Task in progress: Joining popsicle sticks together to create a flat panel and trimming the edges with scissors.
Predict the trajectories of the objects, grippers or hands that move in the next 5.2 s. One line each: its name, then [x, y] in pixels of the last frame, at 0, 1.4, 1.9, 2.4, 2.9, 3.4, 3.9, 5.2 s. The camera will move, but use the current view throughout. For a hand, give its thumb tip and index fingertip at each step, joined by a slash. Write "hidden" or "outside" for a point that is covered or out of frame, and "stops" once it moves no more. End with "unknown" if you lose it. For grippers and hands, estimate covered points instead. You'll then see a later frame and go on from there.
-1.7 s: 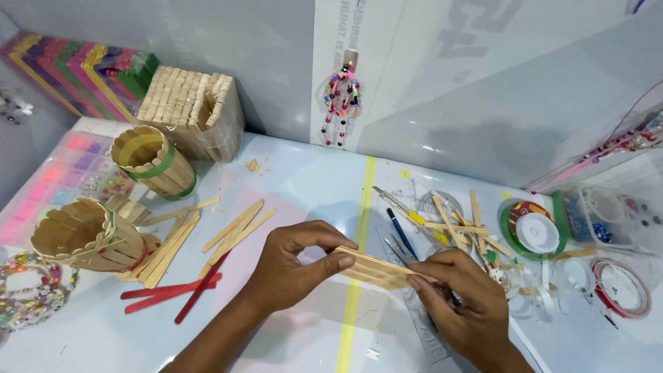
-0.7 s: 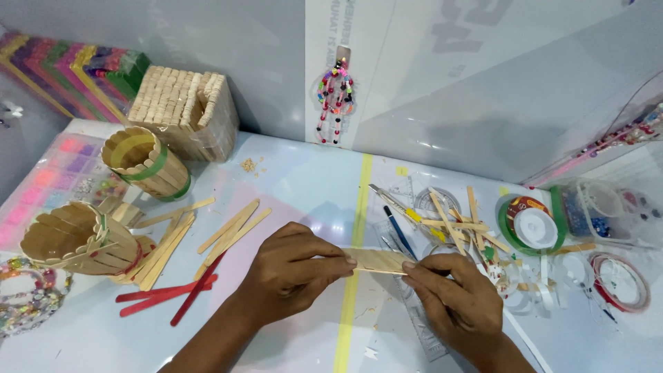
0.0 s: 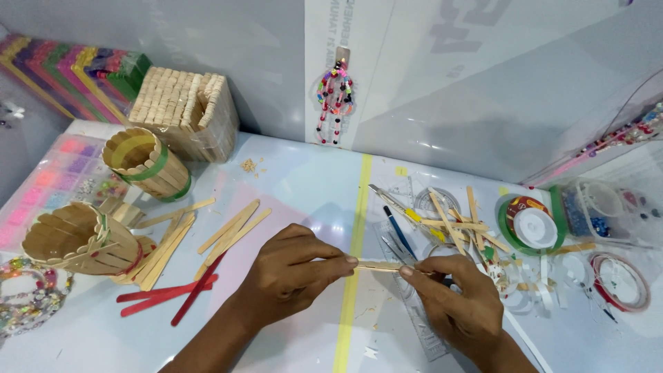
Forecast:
square popsicle stick panel: [378, 266] [375, 289] [374, 295] [373, 292] [377, 289] [377, 289] [374, 288] [360, 299]
plain wooden popsicle stick: [378, 268] [383, 265] [379, 261] [377, 259] [383, 253] [383, 253] [383, 256] [373, 268]
left hand: [348, 265]/[352, 264] [358, 270]/[359, 257] [355, 263]/[356, 247] [355, 263]/[356, 246] [340, 248]/[349, 237] [340, 247]/[346, 237] [342, 247]/[346, 230] [369, 273]/[355, 286]
right hand: [423, 274]/[406, 269] [413, 274]/[413, 254] [403, 277]/[404, 254] [408, 271]/[407, 251] [415, 263]/[412, 245] [415, 264]/[413, 244] [411, 268]/[409, 252] [395, 280]/[386, 270]

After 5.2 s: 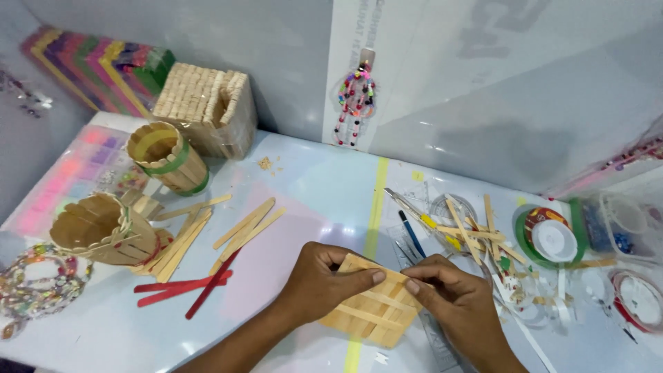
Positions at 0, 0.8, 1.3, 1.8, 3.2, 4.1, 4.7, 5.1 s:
square popsicle stick panel: [373, 301] [367, 293] [367, 293] [365, 294] [360, 288] stops
plain wooden popsicle stick: [386, 271] [384, 267] [383, 266] [382, 266] [378, 255] [377, 248] [379, 249] [383, 257]
plain wooden popsicle stick: hidden hidden hidden [475, 232] [377, 261] [372, 254] [375, 256] [378, 261]
left hand: [383, 276]/[368, 288] [374, 268]/[354, 285] [373, 268]/[346, 285] [374, 268]/[324, 279] [368, 266]/[362, 270] [367, 258]/[316, 260] [366, 255]/[366, 259] [366, 261]/[367, 260]
right hand: [409, 284]/[400, 274] [459, 232]/[453, 221] [461, 232]/[456, 232] [457, 231]/[451, 236] [390, 269]/[393, 254] [387, 265]/[392, 259] [392, 264]/[393, 248] [392, 267]/[386, 261]

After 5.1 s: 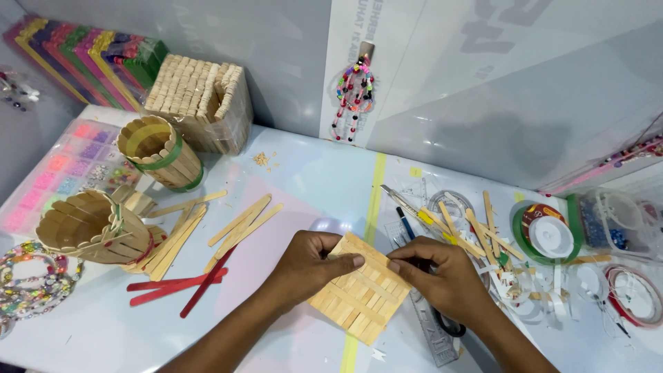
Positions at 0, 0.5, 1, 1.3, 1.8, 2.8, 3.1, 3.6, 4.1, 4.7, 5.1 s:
square popsicle stick panel: [360, 287] [342, 291] [340, 293] [340, 294] [333, 288] [330, 280] stops
plain wooden popsicle stick: [380, 256] [371, 269] [368, 271] [365, 270] [366, 277] stops
plain wooden popsicle stick: [375, 260] [366, 271] [361, 273] [359, 272] [360, 279] [355, 279] [354, 281] [354, 281] [353, 281] [354, 281] [350, 285]
left hand: [363, 260]/[364, 259] [349, 252]/[346, 223] [351, 272]/[348, 222] [351, 299]/[348, 223] [366, 330]/[352, 225] [357, 326]/[346, 215] [355, 327]/[345, 214] [358, 318]/[341, 209] [357, 314]/[345, 213] [356, 332]/[349, 232] [354, 327]/[351, 234]
right hand: [389, 266]/[384, 260] [377, 276]/[374, 280] [375, 289]/[374, 275] [374, 294]/[375, 274] [375, 294]/[375, 277] [367, 330]/[354, 233] [367, 332]/[351, 236] [367, 333]/[348, 236] [364, 328]/[350, 238] [362, 328]/[353, 239] [363, 327]/[357, 235]

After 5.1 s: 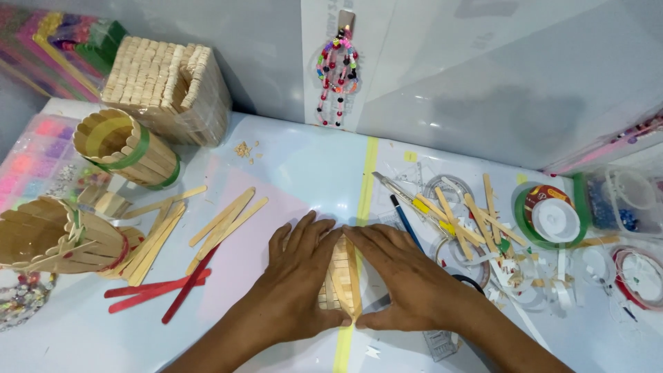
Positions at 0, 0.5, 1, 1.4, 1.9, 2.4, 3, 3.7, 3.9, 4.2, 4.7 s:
left hand: [347, 324]/[341, 228] [331, 276]/[332, 222] [335, 277]/[339, 227] [340, 276]/[343, 220] [339, 292]/[343, 222] [340, 291]/[342, 220] [345, 340]/[344, 220] [347, 331]/[342, 215] [348, 324]/[340, 213] [346, 324]/[343, 215] [346, 320]/[346, 216]

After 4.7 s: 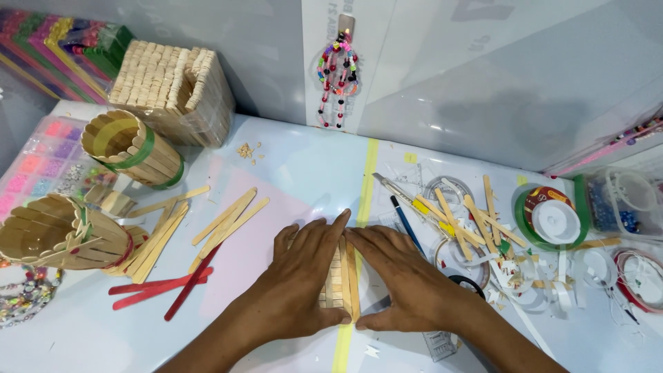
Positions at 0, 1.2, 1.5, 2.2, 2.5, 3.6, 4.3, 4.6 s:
left hand: [346, 319]/[346, 215] [347, 327]/[349, 215] [345, 319]/[348, 212] [348, 295]/[344, 212] [343, 303]/[343, 213] [340, 302]/[343, 209] [341, 302]/[339, 206] [340, 303]/[336, 204]
right hand: [358, 329]/[347, 232] [356, 329]/[347, 237] [356, 329]/[347, 237] [357, 328]/[346, 231] [355, 335]/[347, 231] [350, 331]/[338, 236] [348, 336]/[337, 237] [348, 290]/[335, 256]

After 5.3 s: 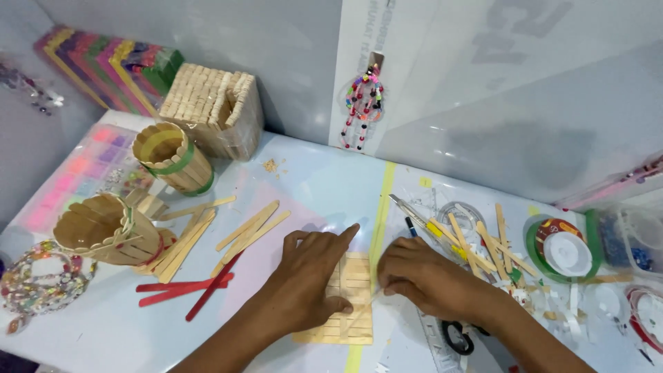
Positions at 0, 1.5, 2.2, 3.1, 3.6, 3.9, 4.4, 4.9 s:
square popsicle stick panel: [335, 298] [304, 219] stops
plain wooden popsicle stick: hidden [381, 248] [348, 274] [360, 274] [361, 277] [361, 280] [353, 267] [345, 250]
plain wooden popsicle stick: hidden [381, 248] [348, 274] [360, 274] [361, 277] [361, 280] [353, 267] [345, 250]
left hand: [349, 314]/[356, 228] [360, 241]/[366, 233] [319, 277]/[326, 273] [347, 268]/[339, 280] [353, 272]/[347, 277] [354, 277]/[352, 281] [346, 273]/[349, 273] [335, 255]/[336, 259]
right hand: [383, 285]/[388, 293] [398, 256]/[392, 247] [373, 276]/[365, 267] [370, 277]/[366, 266] [368, 277]/[367, 272] [367, 279]/[365, 276] [421, 265]/[415, 242] [460, 329]/[454, 294]

